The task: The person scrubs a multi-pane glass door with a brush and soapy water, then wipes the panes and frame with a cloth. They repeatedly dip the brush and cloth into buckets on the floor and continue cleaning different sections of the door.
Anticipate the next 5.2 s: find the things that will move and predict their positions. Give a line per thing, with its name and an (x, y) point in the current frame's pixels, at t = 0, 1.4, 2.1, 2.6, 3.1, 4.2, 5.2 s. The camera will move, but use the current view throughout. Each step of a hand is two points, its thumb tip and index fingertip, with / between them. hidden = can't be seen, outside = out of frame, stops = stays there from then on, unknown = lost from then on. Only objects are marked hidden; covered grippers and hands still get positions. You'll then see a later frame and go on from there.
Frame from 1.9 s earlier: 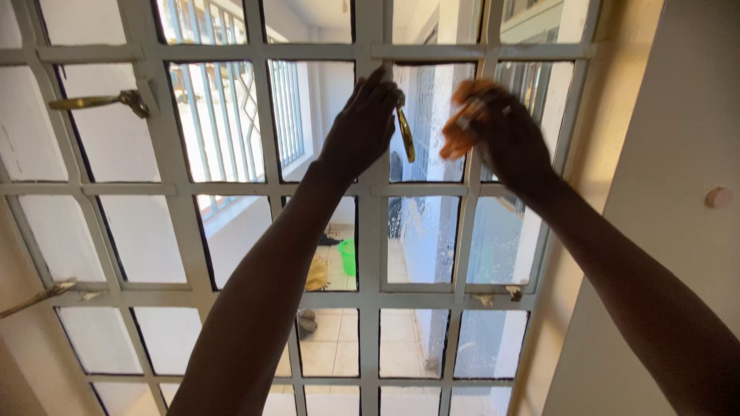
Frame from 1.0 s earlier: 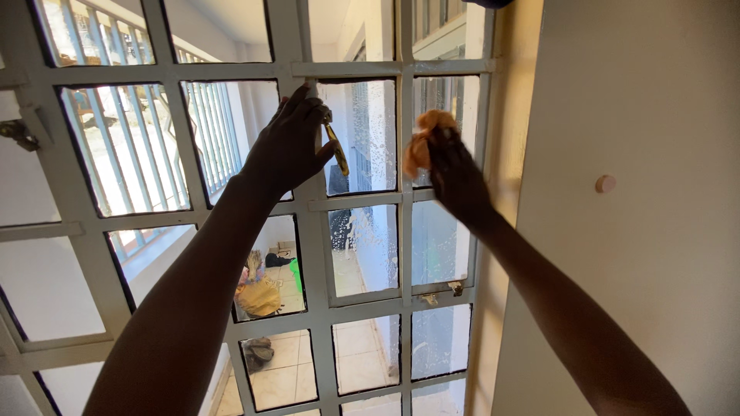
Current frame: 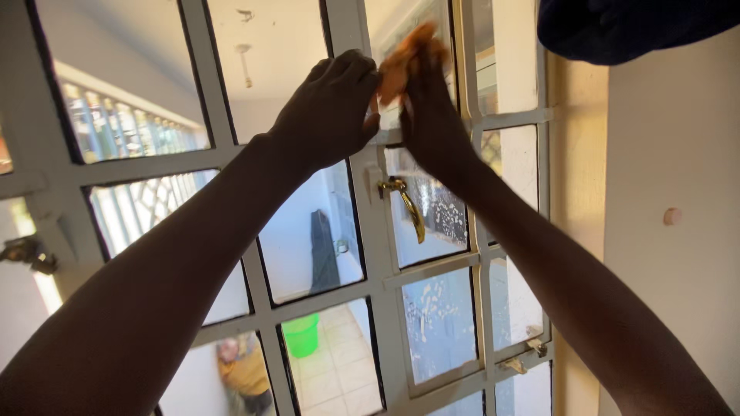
orange cloth: (407, 60) (366, 13) outside (420, 13) (406, 124) (518, 96) (483, 298)
left hand: (375, 121)/(376, 76) (358, 73)/(349, 27) (364, 86)/(361, 40) (378, 67)/(383, 27) (397, 137)/(388, 95) (407, 142)/(402, 109) (485, 344)/(480, 299)
right hand: (407, 96)/(406, 55) (358, 1)/outside (404, 5)/(413, 0) (418, 26)/(417, 13) (395, 152)/(390, 124) (518, 112)/(523, 93) (481, 334)/(490, 299)

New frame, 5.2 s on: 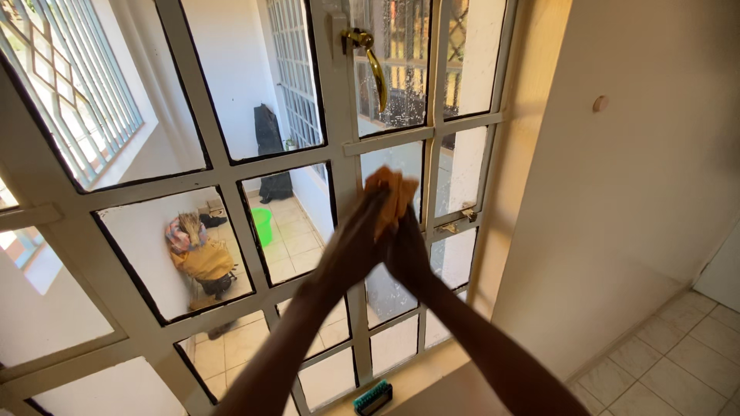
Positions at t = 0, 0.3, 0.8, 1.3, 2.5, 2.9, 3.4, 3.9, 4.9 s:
orange cloth: (390, 194) (384, 237) (402, 295) (437, 296) outside outside outside stops
black scrub brush with green bristles: (373, 399) (373, 399) (373, 399) (373, 399) (358, 402) outside outside outside outside
left hand: (393, 230)/(388, 193) (391, 273)/(383, 242) (395, 331)/(387, 302) (416, 341)/(404, 315) outside/(350, 397) outside outside outside outside
right hand: (388, 224)/(395, 194) (382, 251)/(386, 225) (387, 296)/(397, 273) (423, 296)/(422, 285) (419, 409)/(415, 408) outside outside outside outside

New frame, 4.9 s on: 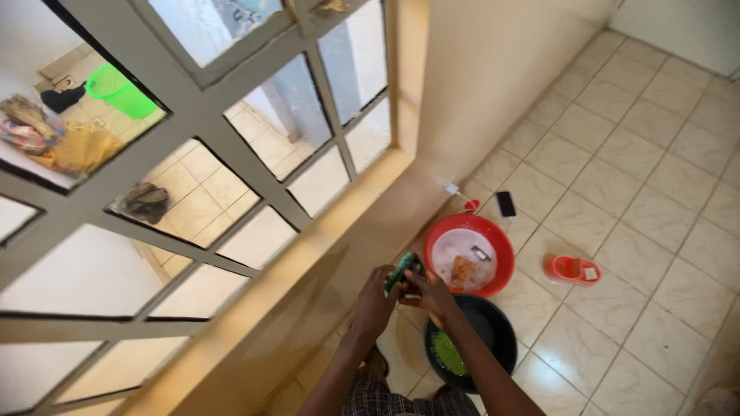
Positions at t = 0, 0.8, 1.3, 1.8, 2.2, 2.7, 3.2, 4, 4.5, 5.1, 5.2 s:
black scrub brush with green bristles: (404, 273) (322, 186) (349, 161) (356, 137) (373, 138) (369, 134) (348, 147) (324, 70) (354, 22) (433, 217) (449, 242)
left hand: (400, 286)/(393, 270) (308, 226)/(305, 212) (344, 195)/(337, 180) (350, 191)/(342, 177) (354, 182)/(346, 160) (356, 185)/(350, 166) (339, 174)/(332, 156) (338, 176)/(337, 163) (339, 171)/(339, 151) (387, 238)/(389, 232) (395, 256)/(397, 252)
right hand: (410, 272)/(407, 274) (339, 178)/(338, 185) (359, 163)/(357, 172) (363, 148)/(362, 159) (368, 153)/(369, 158) (367, 149)/(370, 156) (354, 161)/(357, 168) (339, 98)/(350, 93) (358, 66)/(365, 72) (425, 229)/(429, 227) (440, 252)/(442, 253)

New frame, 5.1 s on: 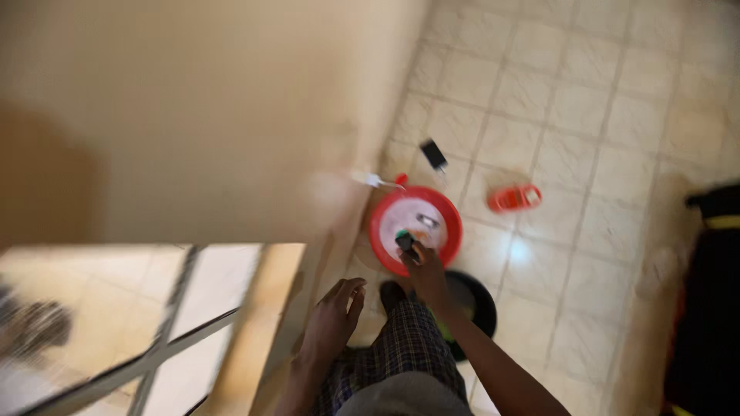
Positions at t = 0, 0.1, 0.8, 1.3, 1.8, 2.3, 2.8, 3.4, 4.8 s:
black scrub brush with green bristles: (406, 243) (431, 256) (413, 241) (396, 232) (393, 226) (387, 235) (399, 253) (415, 244) (207, 335)
left hand: (361, 293)/(362, 282) (378, 303)/(378, 294) (376, 251)/(373, 250) (376, 248)/(374, 238) (376, 253)/(375, 248) (383, 260)/(382, 255) (388, 261)/(387, 255) (384, 289)/(389, 276) (233, 341)/(230, 323)
right hand: (401, 253)/(405, 247) (425, 265)/(428, 264) (411, 243)/(414, 245) (398, 231)/(402, 231) (394, 227)/(397, 223) (389, 234)/(389, 230) (405, 248)/(402, 245) (423, 239)/(420, 235) (215, 342)/(222, 331)

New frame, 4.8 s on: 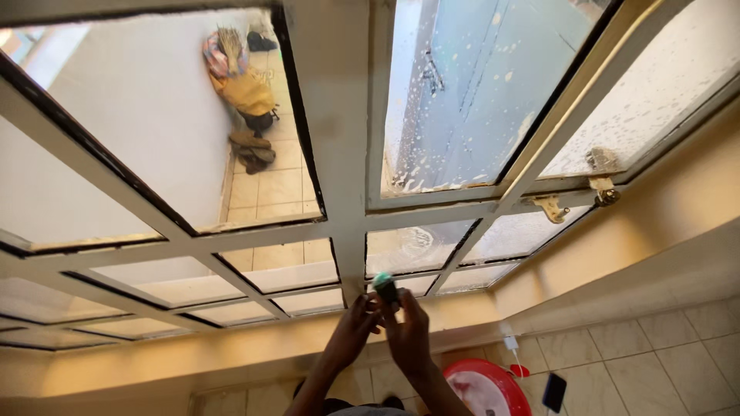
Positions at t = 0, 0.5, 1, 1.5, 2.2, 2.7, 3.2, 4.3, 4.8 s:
black scrub brush with green bristles: (386, 290) (429, 288) (443, 283) (386, 298) (428, 302) (419, 269) (488, 240) (604, 239) (661, 262)
left hand: (377, 310)/(379, 296) (394, 323)/(392, 310) (389, 324)/(388, 305) (392, 325)/(389, 311) (415, 331)/(412, 318) (430, 334)/(431, 309) (483, 328)/(488, 301) (509, 330)/(520, 295) (600, 303)/(609, 250)
right hand: (388, 300)/(395, 298) (422, 295)/(427, 295) (423, 294)/(426, 290) (394, 308)/(395, 299) (425, 310)/(427, 306) (419, 277)/(434, 273) (460, 254)/(469, 257) (594, 248)/(601, 250) (652, 278)/(664, 267)

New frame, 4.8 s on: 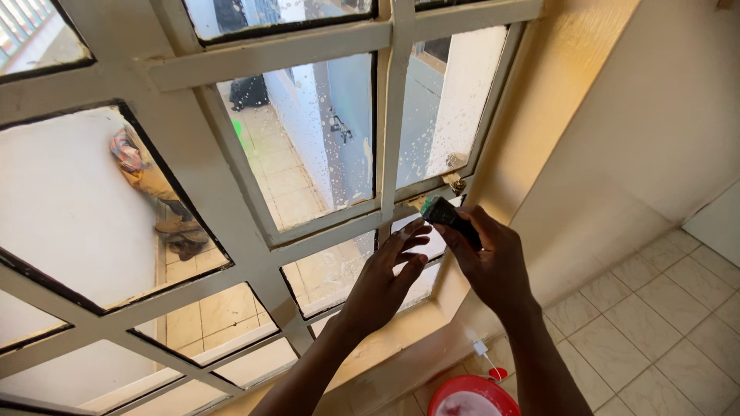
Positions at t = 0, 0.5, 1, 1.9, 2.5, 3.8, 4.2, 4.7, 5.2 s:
black scrub brush with green bristles: (449, 218) (479, 183) (509, 167) (466, 100) (315, 131) (426, 1) (503, 31) (506, 19) (460, 44)
left hand: (422, 259)/(422, 221) (441, 258)/(439, 227) (455, 266)/(455, 238) (407, 243)/(411, 226) (265, 221)/(255, 190) (204, 67)/(178, 4) (342, 72)/(337, 2) (357, 57)/(362, 4) (380, 70)/(382, 9)
right hand: (445, 231)/(454, 221) (488, 194)/(487, 200) (506, 171)/(506, 175) (450, 109)/(466, 110) (303, 151)/(319, 148) outside/(412, 14) (492, 4)/(489, 27) outside/(508, 21) (468, 21)/(467, 42)

